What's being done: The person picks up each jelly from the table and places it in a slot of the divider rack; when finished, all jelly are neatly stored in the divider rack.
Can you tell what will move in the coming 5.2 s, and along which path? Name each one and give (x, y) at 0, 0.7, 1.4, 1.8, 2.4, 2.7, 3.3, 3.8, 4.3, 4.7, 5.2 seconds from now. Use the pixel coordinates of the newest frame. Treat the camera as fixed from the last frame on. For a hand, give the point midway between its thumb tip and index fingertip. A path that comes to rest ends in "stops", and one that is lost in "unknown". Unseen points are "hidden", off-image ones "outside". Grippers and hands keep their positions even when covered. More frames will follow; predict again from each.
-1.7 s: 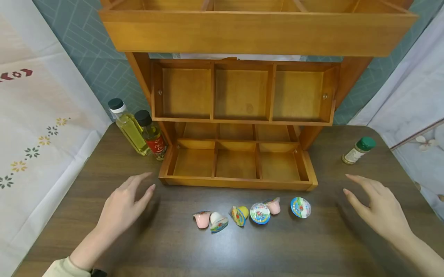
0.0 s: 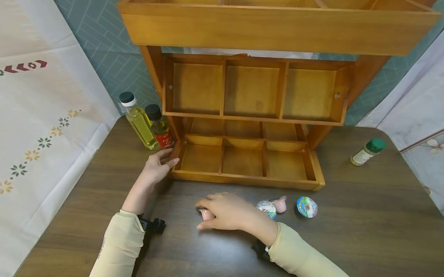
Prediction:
pink jelly cup: (206, 215) (205, 213) (204, 204) (206, 194) (209, 168) (204, 154) (192, 152) stops
right hand: (194, 218) (197, 213) (200, 202) (197, 197) (202, 171) (197, 157) (190, 152) (188, 152) (194, 155) (203, 167) (214, 200)

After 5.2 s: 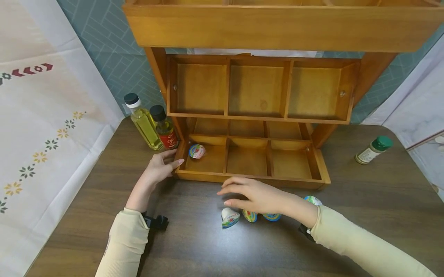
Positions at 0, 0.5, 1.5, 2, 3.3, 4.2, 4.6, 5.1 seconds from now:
white jelly cup: (230, 218) (230, 219) (221, 227) (219, 224) (222, 176) (212, 159) stops
right hand: (220, 200) (232, 220) (217, 222) (214, 225) (217, 180) (208, 161) (206, 163) (211, 160)

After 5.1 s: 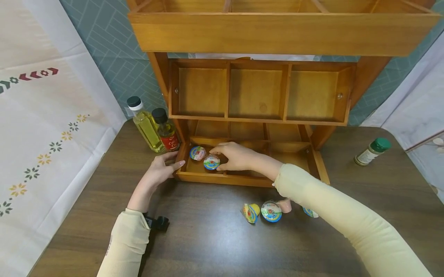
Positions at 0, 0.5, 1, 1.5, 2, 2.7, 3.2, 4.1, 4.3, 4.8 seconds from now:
yellow jelly cup: (251, 213) (251, 213) (251, 213) (251, 213) (252, 212) (246, 203) (255, 180) (241, 156) (242, 157) (239, 155)
right hand: (211, 161) (224, 174) (238, 197) (245, 211) (243, 217) (240, 206) (248, 183) (235, 155) (237, 155) (234, 152)

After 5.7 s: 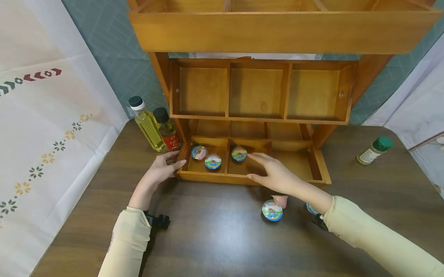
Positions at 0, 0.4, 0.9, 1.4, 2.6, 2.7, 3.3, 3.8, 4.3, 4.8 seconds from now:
jelly cup with blue lid: (272, 211) (272, 211) (272, 211) (273, 211) (272, 198) (271, 195) (261, 166) (255, 165) stops
right hand: (246, 165) (257, 183) (267, 211) (265, 214) (264, 201) (263, 197) (253, 168) (247, 166) stops

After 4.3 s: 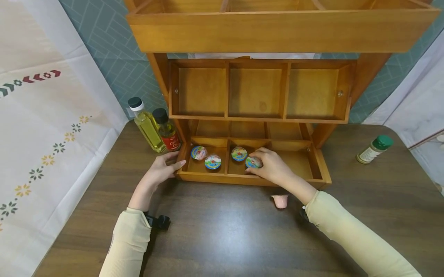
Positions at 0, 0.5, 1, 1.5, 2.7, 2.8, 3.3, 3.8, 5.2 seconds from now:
pink jelly cup: (280, 201) (280, 201) (280, 201) (280, 201) (278, 198) (278, 198) (280, 199) (296, 189) (285, 154)
right hand: (245, 163) (248, 163) (257, 181) (273, 196) (272, 194) (271, 195) (276, 199) (288, 190) (279, 156)

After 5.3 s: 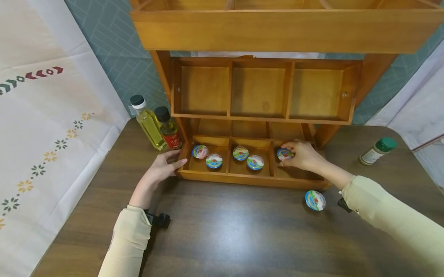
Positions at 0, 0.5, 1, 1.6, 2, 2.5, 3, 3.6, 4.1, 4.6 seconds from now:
jelly cup with blue lid: (315, 201) (315, 201) (315, 201) (315, 201) (315, 201) (315, 201) (316, 202) (323, 194) (319, 169) (303, 162)
right hand: (280, 156) (278, 155) (283, 155) (301, 168) (318, 190) (317, 202) (313, 203) (320, 197) (317, 169) (300, 163)

